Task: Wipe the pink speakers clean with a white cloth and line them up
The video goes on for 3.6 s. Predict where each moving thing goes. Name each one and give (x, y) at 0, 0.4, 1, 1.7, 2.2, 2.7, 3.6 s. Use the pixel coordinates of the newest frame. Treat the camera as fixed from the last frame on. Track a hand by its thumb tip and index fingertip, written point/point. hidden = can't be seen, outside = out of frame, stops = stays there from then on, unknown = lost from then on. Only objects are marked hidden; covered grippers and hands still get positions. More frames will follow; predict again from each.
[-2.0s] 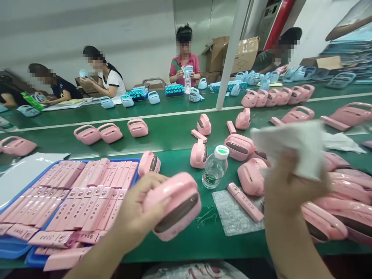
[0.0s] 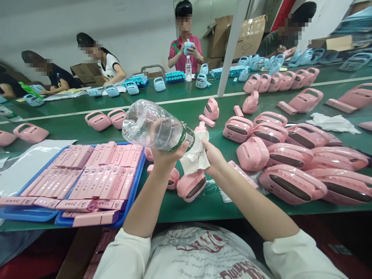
white cloth: (196, 153) (196, 154) (271, 97) (266, 111) (198, 208) (211, 178) (229, 190)
clear plastic bottle with green label: (158, 128) (190, 128) (225, 129) (213, 141) stops
pink speaker with handle: (192, 186) (192, 186) (193, 181) (195, 193) (195, 191) (197, 195) (197, 196)
right hand: (197, 139)/(193, 138) (199, 140)/(193, 139) (258, 103)/(255, 104) (263, 122)/(252, 121) (196, 223)/(195, 202) (209, 190)/(200, 181) (243, 191)/(223, 175)

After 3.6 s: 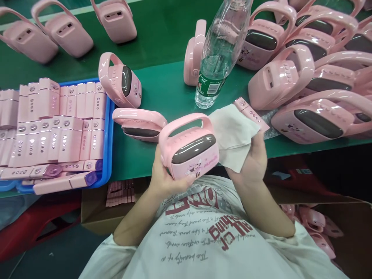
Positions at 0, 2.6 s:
white cloth: (234, 136) (176, 156)
pink speaker with handle: (189, 149) (181, 112)
left hand: (197, 173)/(183, 139) (159, 119)/(201, 120)
right hand: (256, 134)/(226, 117) (192, 169)/(164, 170)

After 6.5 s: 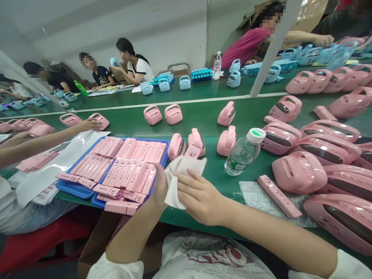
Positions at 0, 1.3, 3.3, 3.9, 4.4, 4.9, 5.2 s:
white cloth: (181, 178) (205, 162) (221, 185) (238, 183) (187, 233) (192, 215) (204, 207)
pink speaker with handle: (173, 114) (173, 114) (178, 115) (173, 216) (179, 211) (178, 212) (181, 209)
pink rectangular microphone: (192, 153) (192, 185) (224, 124) stops
left hand: (158, 162)/(196, 166) (197, 161)/(203, 183) (177, 101)/(179, 102) (173, 205)/(180, 208) (179, 199)/(186, 193) (180, 196)/(187, 194) (163, 203)/(171, 196)
right hand: (185, 191)/(176, 187) (210, 181)/(197, 165) (223, 171)/(216, 177) (240, 185)/(236, 185) (188, 241)/(177, 228) (187, 238)/(180, 218) (203, 214)/(193, 215)

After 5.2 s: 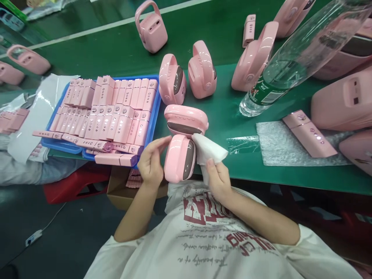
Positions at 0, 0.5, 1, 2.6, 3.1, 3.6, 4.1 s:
white cloth: (208, 153) (220, 157) (222, 147) (217, 165) (298, 150) (317, 132) (302, 110)
pink speaker with handle: (180, 158) (179, 163) (194, 163) hidden (258, 147) (283, 140) (298, 148)
left hand: (156, 153)/(165, 144) (186, 184)/(164, 160) (191, 191)/(181, 153) unknown
right hand: (208, 161)/(194, 162) (224, 161)/(207, 158) (223, 158)/(207, 151) (230, 199)/(205, 181) (271, 176)/(272, 149) (295, 153)/(306, 121) (293, 116)/(274, 112)

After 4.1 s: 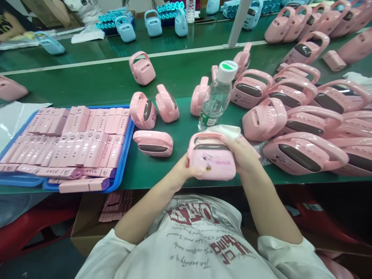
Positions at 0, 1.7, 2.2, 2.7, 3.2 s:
white cloth: (226, 133) (160, 153) (177, 138) (214, 179) (228, 163)
pink speaker with handle: (212, 158) (208, 150) stops
pink rectangular microphone: hidden (164, 180) (173, 159) (169, 147) (181, 154)
left hand: (209, 172)/(208, 153) (127, 155)/(177, 158) (163, 148)/(180, 153) (162, 140)/(178, 140) (201, 161)/(195, 154)
right hand: (220, 137)/(213, 134) (161, 175)/(144, 165) (180, 149)/(165, 136) (217, 174)/(193, 162) (230, 170)/(218, 158)

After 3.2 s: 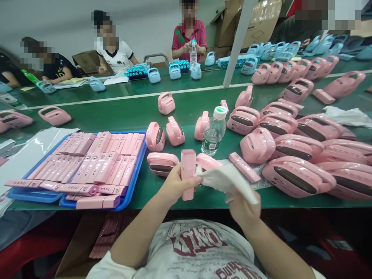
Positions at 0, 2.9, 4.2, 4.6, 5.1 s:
white cloth: (228, 180) hidden (201, 172) (204, 171) (226, 176)
pink speaker with handle: (166, 103) (168, 94) (191, 177) (189, 178) (188, 186)
pink rectangular microphone: (188, 174) (191, 109) stops
left hand: (205, 177)/(200, 173) (155, 82)/(163, 84) (196, 194)/(187, 170) (193, 192)/(184, 170) (173, 193)/(181, 175)

